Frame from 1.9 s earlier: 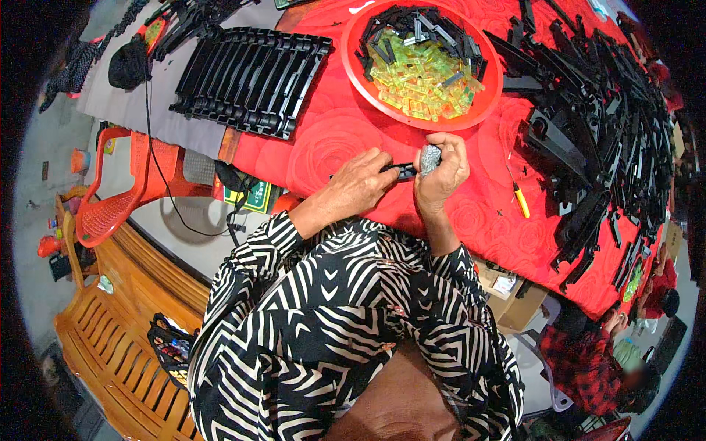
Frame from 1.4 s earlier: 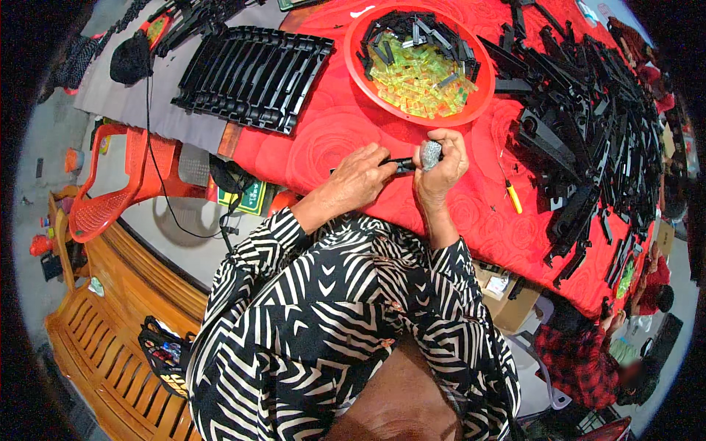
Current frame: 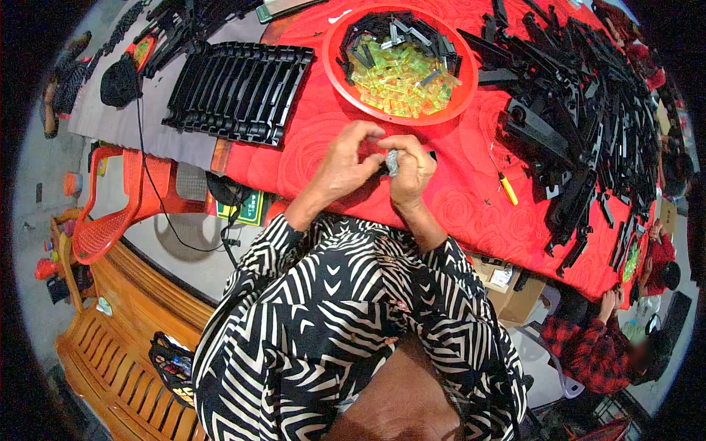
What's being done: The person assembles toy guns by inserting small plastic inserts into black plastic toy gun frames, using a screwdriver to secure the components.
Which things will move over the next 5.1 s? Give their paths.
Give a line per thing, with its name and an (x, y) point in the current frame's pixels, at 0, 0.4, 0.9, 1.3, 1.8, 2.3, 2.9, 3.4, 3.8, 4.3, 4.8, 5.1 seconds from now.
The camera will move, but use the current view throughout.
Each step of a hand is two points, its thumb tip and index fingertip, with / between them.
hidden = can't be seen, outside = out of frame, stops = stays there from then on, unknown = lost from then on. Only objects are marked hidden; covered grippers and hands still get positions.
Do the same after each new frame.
long black plastic toy gun frame: (379, 171) (376, 174) (380, 173) (365, 178) (381, 169) (380, 171) (374, 170) (378, 167) (377, 167) (377, 169) (380, 171) (397, 176)
grey tape-wrapped hand tool: (393, 162) (396, 163) (400, 164) (403, 165) (411, 159) (415, 159) (432, 158) hidden hidden hidden hidden hidden
left hand: (380, 157)/(380, 140) (417, 172)/(417, 149) (419, 173)/(427, 158) (405, 168)/(405, 144) (371, 175)/(367, 164) (375, 178)/(371, 172) (373, 171)/(368, 165) (373, 167)/(371, 156) (373, 164)/(370, 157) (377, 169)/(376, 160) (379, 171)/(378, 164) (388, 175)/(388, 170)
right hand: (404, 153)/(385, 141) (378, 163)/(383, 168) (409, 167)/(405, 166) (422, 152)/(408, 141) (425, 150)/(415, 140) (429, 148)/(417, 137) (443, 144)/(428, 137) (404, 175)/(390, 164) (401, 177)/(387, 167) (404, 184)/(391, 165) (408, 180)/(396, 165) (414, 187)/(406, 174)

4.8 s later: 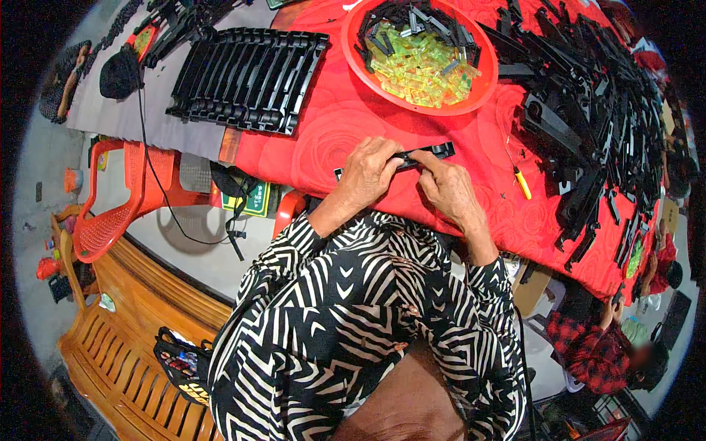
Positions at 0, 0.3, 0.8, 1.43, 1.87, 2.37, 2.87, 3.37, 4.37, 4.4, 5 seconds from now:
long black plastic toy gun frame: (400, 161) (417, 166) (479, 178) (518, 193) (504, 189) (505, 186) (512, 188) (501, 198) (492, 196) (492, 196) (491, 183)
grey tape-wrapped hand tool: hidden hidden (480, 209) (488, 212) (493, 228) (493, 225) (497, 226) (498, 233) (496, 228) (496, 228) (492, 221)
small black plastic insert: hidden hidden hidden (512, 188) (498, 191) (500, 189) (500, 193) (500, 196) (490, 194) (490, 194) (489, 183)
left hand: (398, 161)/(398, 153) (408, 165)/(408, 160) (460, 175)/(462, 166) (495, 189)/(505, 177) (492, 194)/(499, 182) (492, 191)/(501, 180) (510, 179)/(515, 174) (502, 178)/(506, 176) (493, 177)/(488, 175) (493, 178)/(488, 175) (487, 175)/(485, 171)
right hand: (428, 171)/(415, 156) (433, 178)/(426, 164) (472, 209)/(495, 201) (462, 211)/(495, 196) (479, 236)/(497, 209) (478, 234)/(498, 208) (485, 236)/(505, 210) (487, 242)/(501, 217) (488, 241)/(495, 212) (488, 240)/(494, 211) (483, 231)/(493, 206)

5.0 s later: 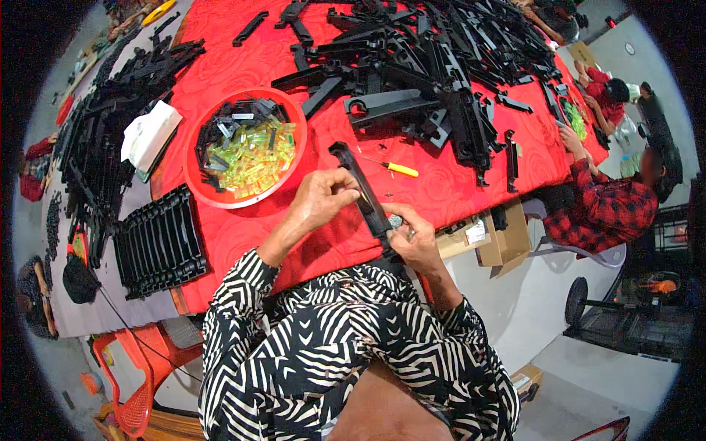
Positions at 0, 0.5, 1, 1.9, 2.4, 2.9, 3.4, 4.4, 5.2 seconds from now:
long black plastic toy gun frame: (364, 196) (372, 188) (374, 184) (373, 185) (369, 187) (507, 153) (523, 163) (519, 157) (519, 157)
grey tape-wrapped hand tool: (395, 222) (408, 214) (407, 214) (406, 215) (403, 215) hidden hidden hidden hidden
left hand: (356, 194)/(352, 191) (358, 192)/(354, 192) (366, 196)/(362, 184) (367, 194)/(360, 178) (365, 198)/(358, 189) (340, 205)/(342, 199) (330, 233)/(329, 228) (304, 232)/(302, 227) (325, 249)/(325, 245)
right hand: (394, 235)/(386, 210) (400, 222)/(395, 204) (403, 222)/(398, 202) (402, 224)/(398, 204) (401, 224)/(395, 205) (501, 184)/(504, 174) (528, 181)/(528, 176) (542, 148)/(542, 142) (400, 120)/(392, 111)

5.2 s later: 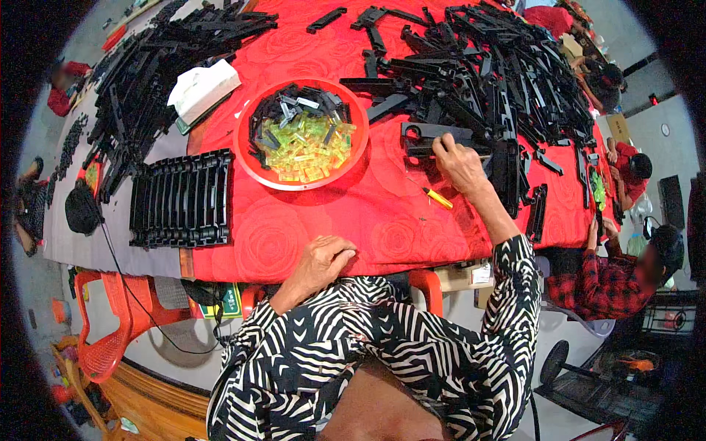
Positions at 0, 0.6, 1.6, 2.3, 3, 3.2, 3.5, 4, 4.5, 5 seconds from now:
grey tape-wrapped hand tool: hidden (365, 233) (365, 259) (363, 259) (361, 259) (359, 260) (357, 259) (356, 257) (365, 255) (364, 259)
long black plastic toy gun frame: (443, 132) (340, 237) (330, 236) (331, 234) stops
left hand: (350, 254)/(351, 250) (331, 248)/(331, 241) (320, 250)/(317, 238) (324, 247)/(323, 234) (325, 248)/(322, 237) (327, 248)/(322, 237) stops
right hand: (444, 153)/(440, 143) (365, 251)/(353, 236) (361, 244)/(353, 236) (360, 245)/(352, 236) (360, 247)/(352, 234) (357, 248)/(350, 235) (357, 246)/(350, 233) (358, 250)/(354, 232) (365, 245)/(359, 230) (363, 247)/(354, 231)

